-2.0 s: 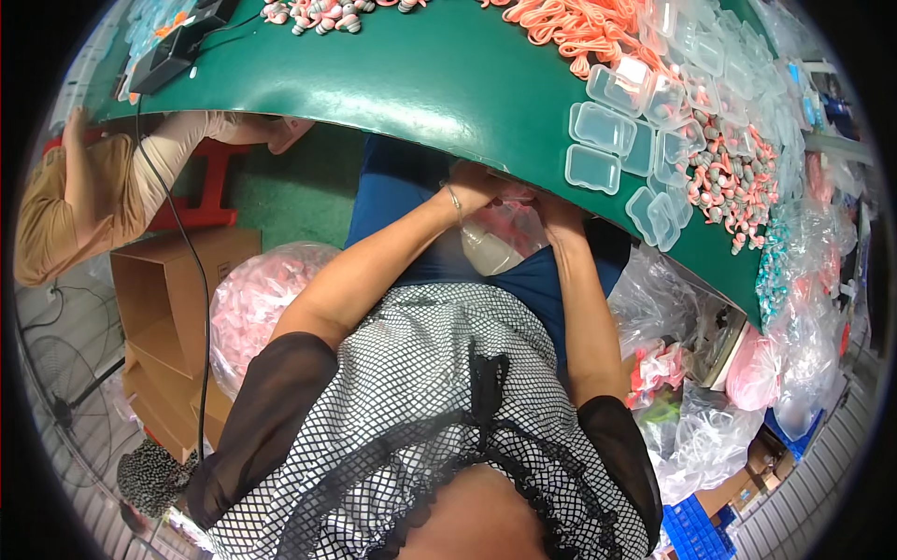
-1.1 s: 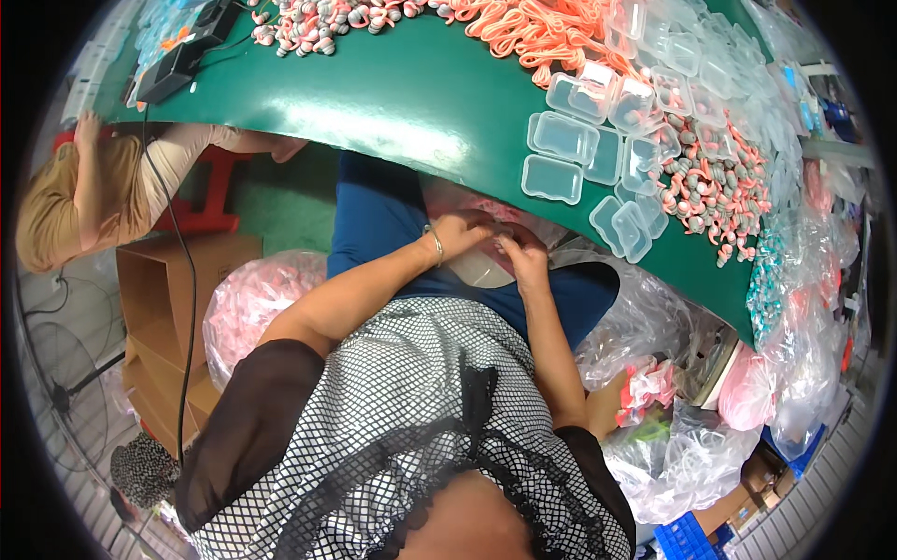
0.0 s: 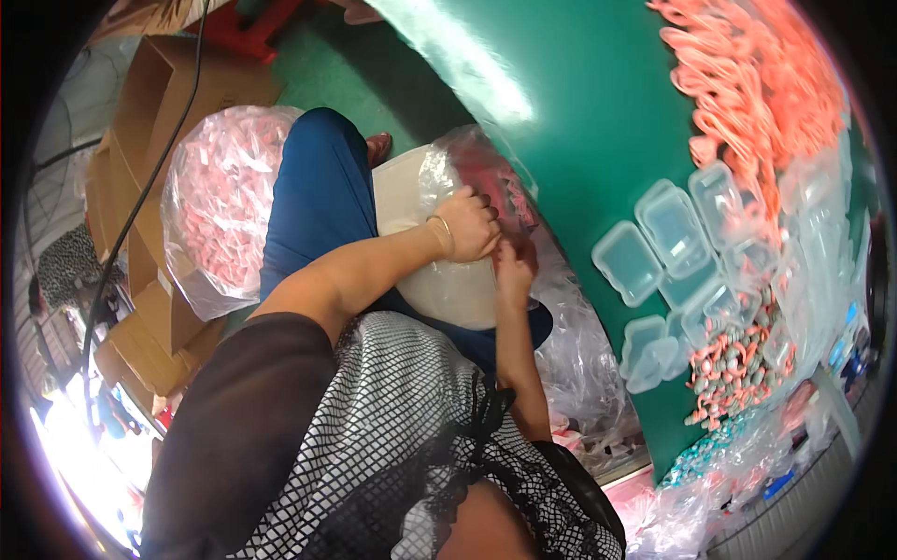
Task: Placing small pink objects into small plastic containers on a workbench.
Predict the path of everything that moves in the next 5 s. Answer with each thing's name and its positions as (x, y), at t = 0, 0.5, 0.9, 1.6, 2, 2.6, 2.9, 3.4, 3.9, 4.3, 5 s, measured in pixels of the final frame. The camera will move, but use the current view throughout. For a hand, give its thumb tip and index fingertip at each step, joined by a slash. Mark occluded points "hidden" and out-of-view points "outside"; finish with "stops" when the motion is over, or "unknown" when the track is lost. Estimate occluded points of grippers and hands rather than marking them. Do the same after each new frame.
clear plastic bag of pink items: (484, 210) (474, 176) (473, 179) (490, 159) (490, 162) (471, 159) (514, 110) (751, 376) (493, 451) (204, 342) (210, 311)
small clear plastic case: hidden hidden hidden hidden hidden hidden hidden hidden hidden (542, 259) (559, 197)
left hand: (496, 237)/(485, 229) (509, 259)/(506, 252) (514, 271)/(509, 264) (516, 273)/(512, 262) (513, 274)/(508, 263) (503, 265)/(496, 254) (494, 244)/(485, 236) (468, 268)/(498, 247) (446, 267)/(498, 251) (458, 265)/(478, 259) (458, 273)/(462, 266)
right hand: (510, 237)/(513, 234) (541, 215)/(544, 214) (548, 232)/(553, 225) (538, 216)/(534, 200) (533, 218)/(528, 203) (525, 211)/(523, 199) (518, 212)/(520, 201) (544, 263)/(551, 253) (536, 269)/(541, 254) (545, 288)/(551, 269) (594, 260)/(587, 223)

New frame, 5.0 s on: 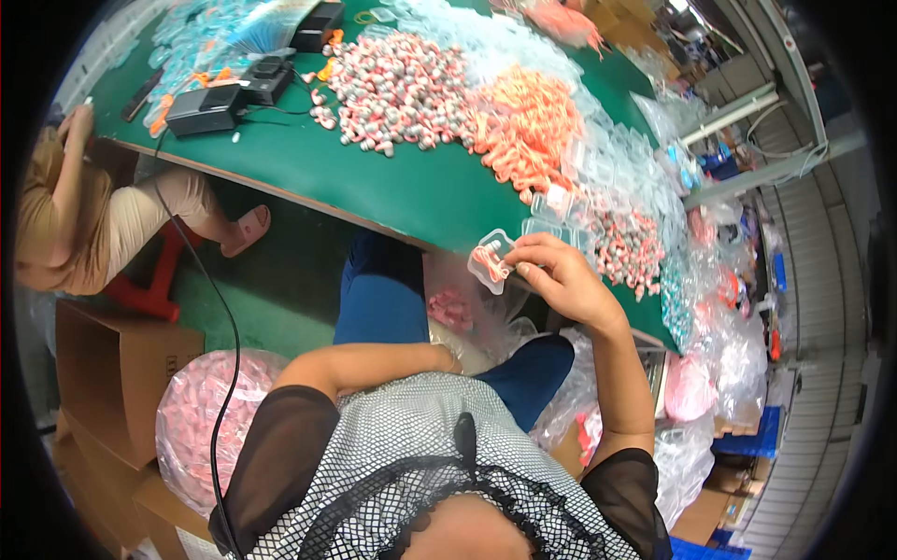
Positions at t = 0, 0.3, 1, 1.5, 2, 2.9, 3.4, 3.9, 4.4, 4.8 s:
small clear plastic case: (492, 260) (483, 202) (483, 213) (484, 217) (486, 215) (449, 319) hidden hidden hidden hidden
left hand: (447, 383)/(443, 378) (477, 337)/(484, 324) (473, 236)/(481, 185) (478, 226)/(477, 202) (480, 226)/(482, 202) (458, 212)/(463, 191) (466, 225)/(468, 215) stops
right hand: (523, 269)/(509, 260) (508, 204)/(501, 202) (512, 213)/(506, 194) (493, 227)/(495, 206) (493, 232)/(497, 209) (461, 320)/(458, 300) (450, 311)/(446, 320) (431, 318)/(429, 325) (427, 330)/(426, 332) (465, 325)/(460, 322)

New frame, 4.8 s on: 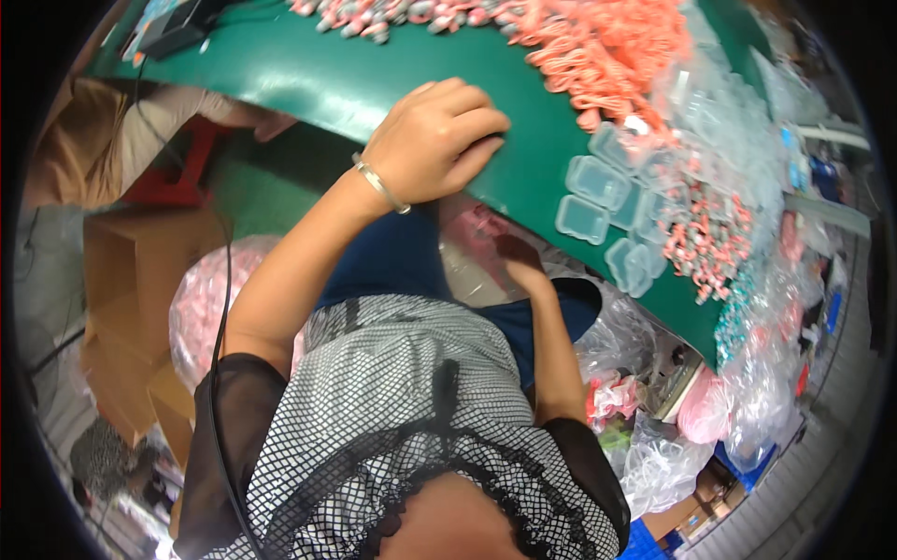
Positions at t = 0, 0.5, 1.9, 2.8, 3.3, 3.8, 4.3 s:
small clear plastic case: (589, 200) (589, 200) (514, 156) (521, 160) stops
small clear plastic case: hidden (634, 207) (592, 157) (580, 164) stops
pink and grey earplug: hidden hidden hidden (472, 100) (492, 149) (502, 166) (505, 167)
pink and grey earplug: hidden hidden hidden (660, 229) (669, 230) (666, 233) (675, 239)
left hand: (486, 141)/(493, 128) (550, 209)/(570, 172) (493, 181)/(498, 164) (459, 94)/(461, 82) (485, 151)/(486, 137) (496, 166)/(495, 155) (498, 167)/(493, 152)
right hand: (496, 247)/(492, 242) (633, 291)/(652, 274) (587, 195)/(598, 162) (668, 240)/(672, 232) (675, 238)/(679, 232) (674, 238)/(677, 229) (673, 251)/(682, 236)

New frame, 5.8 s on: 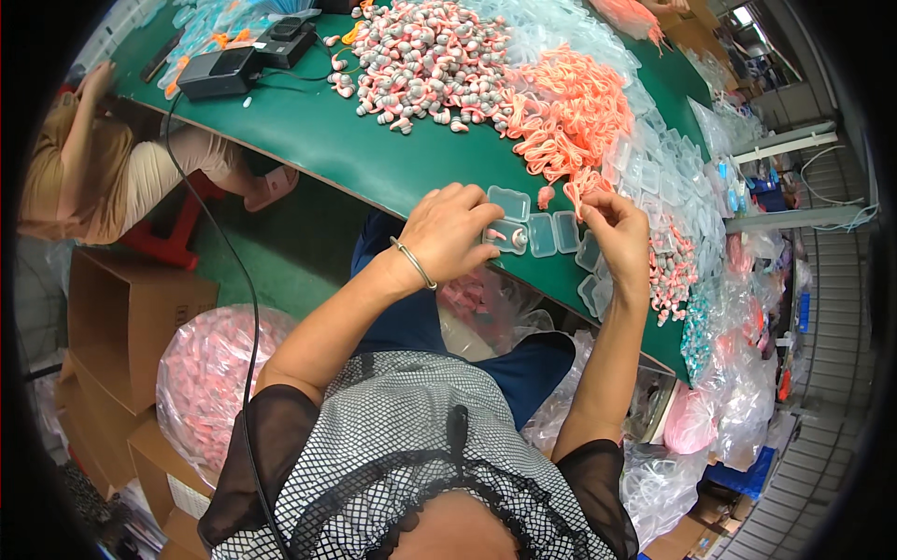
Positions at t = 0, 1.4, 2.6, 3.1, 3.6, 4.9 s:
coiled orange cord: (576, 200) (505, 229) (505, 229) (507, 235) (503, 235) hidden
coiled orange cord: hidden (531, 203) (531, 203) (525, 203) hidden (546, 192)
left hand: (489, 253)/(499, 215) (488, 252)/(496, 216) (493, 249)/(505, 205) (488, 249)/(501, 216) (484, 252)/(494, 218) (483, 219)/(490, 199)
right hand: (583, 207)/(580, 200) (519, 250)/(518, 244) (525, 237)/(524, 226) (537, 219)/(533, 200) (532, 206)/(535, 192) (536, 257)/(565, 215)

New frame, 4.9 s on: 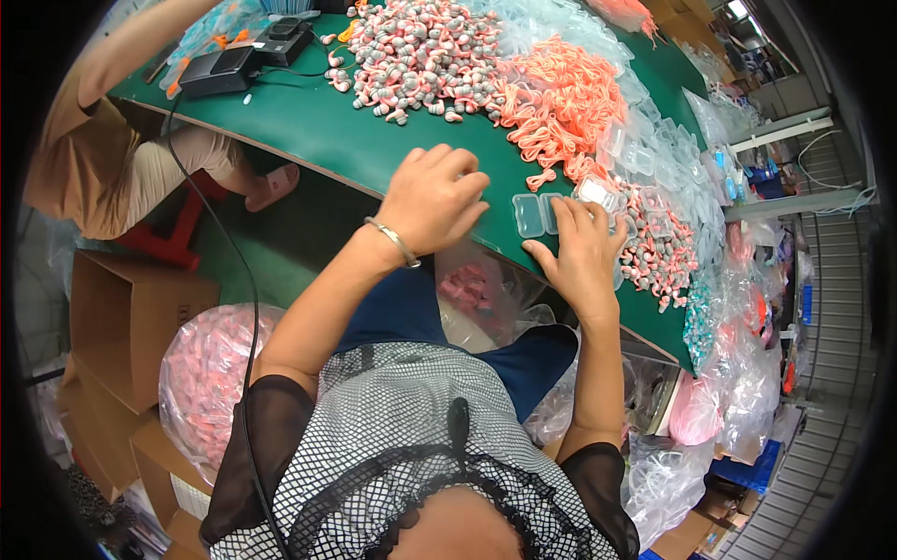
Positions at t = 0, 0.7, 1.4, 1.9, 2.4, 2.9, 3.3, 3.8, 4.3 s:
small clear plastic case: (541, 214) (545, 217) (531, 220) (533, 222) (533, 222) (533, 222) (526, 220) (524, 217) (518, 218)
pink and grey earplug: hidden hidden hidden hidden (620, 251) (624, 257) (632, 250) (525, 237) (520, 234)
left hand: (478, 206)/(484, 186) (515, 169)/(514, 157) (459, 145)/(460, 126) (465, 146)/(461, 139) (477, 154)/(478, 142) (517, 222)/(513, 215) (504, 245)/(504, 219) (499, 246)/(510, 210) (497, 251)/(506, 212)
right hand: (532, 244)/(560, 201) (551, 223)/(552, 206) (546, 200)/(543, 189) (642, 253)/(645, 246) (619, 253)/(624, 248) (624, 257)/(627, 252) (632, 255)/(640, 248) (527, 241)/(537, 239) (547, 184)/(543, 172)

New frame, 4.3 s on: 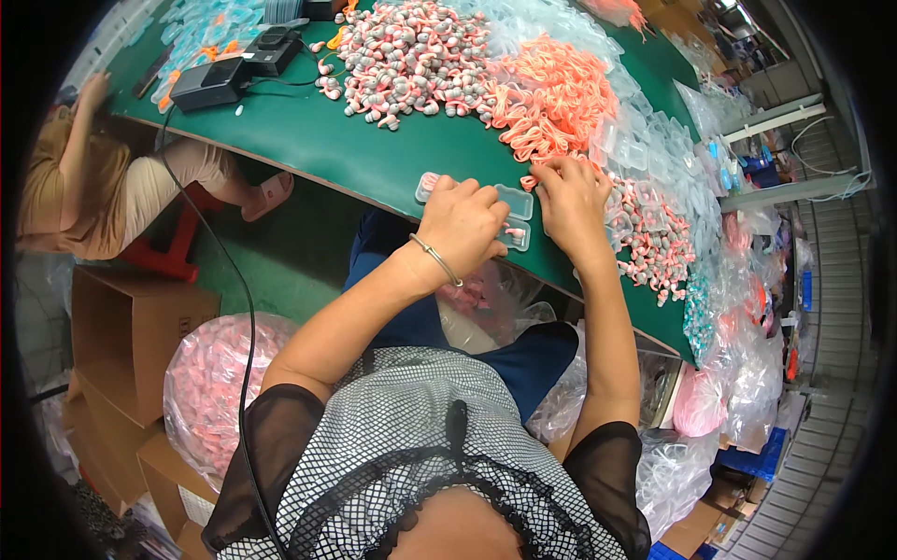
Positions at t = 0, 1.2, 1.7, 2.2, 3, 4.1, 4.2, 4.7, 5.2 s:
small clear plastic case: (513, 218) (512, 216) (511, 227) (511, 230) (506, 227) (485, 211) stops
small clear plastic case: (572, 222) (572, 222) (572, 222) (572, 222) (572, 222) (534, 227) stops
coiled orange cord: (531, 179) (511, 226) (511, 225) (510, 229) hidden (485, 209) stops
pink and grey earplug: hidden hidden hidden hidden hidden hidden hidden (454, 141) (511, 180)
left hand: (494, 251)/(501, 213) (493, 249)/(502, 203) (496, 247)/(507, 184) (492, 248)/(503, 204) (491, 230)/(489, 211) (451, 109)/(446, 106) (455, 112)/(456, 110) (448, 139)/(454, 127) (507, 181)/(507, 172)
right hand: (541, 183)/(537, 171) (523, 206)/(525, 188) (530, 222)/(531, 206) (516, 251)/(520, 232) (511, 237)/(513, 215) (541, 233)/(547, 223) (560, 237)/(565, 228) (627, 267)/(631, 262) (617, 252)/(621, 244)

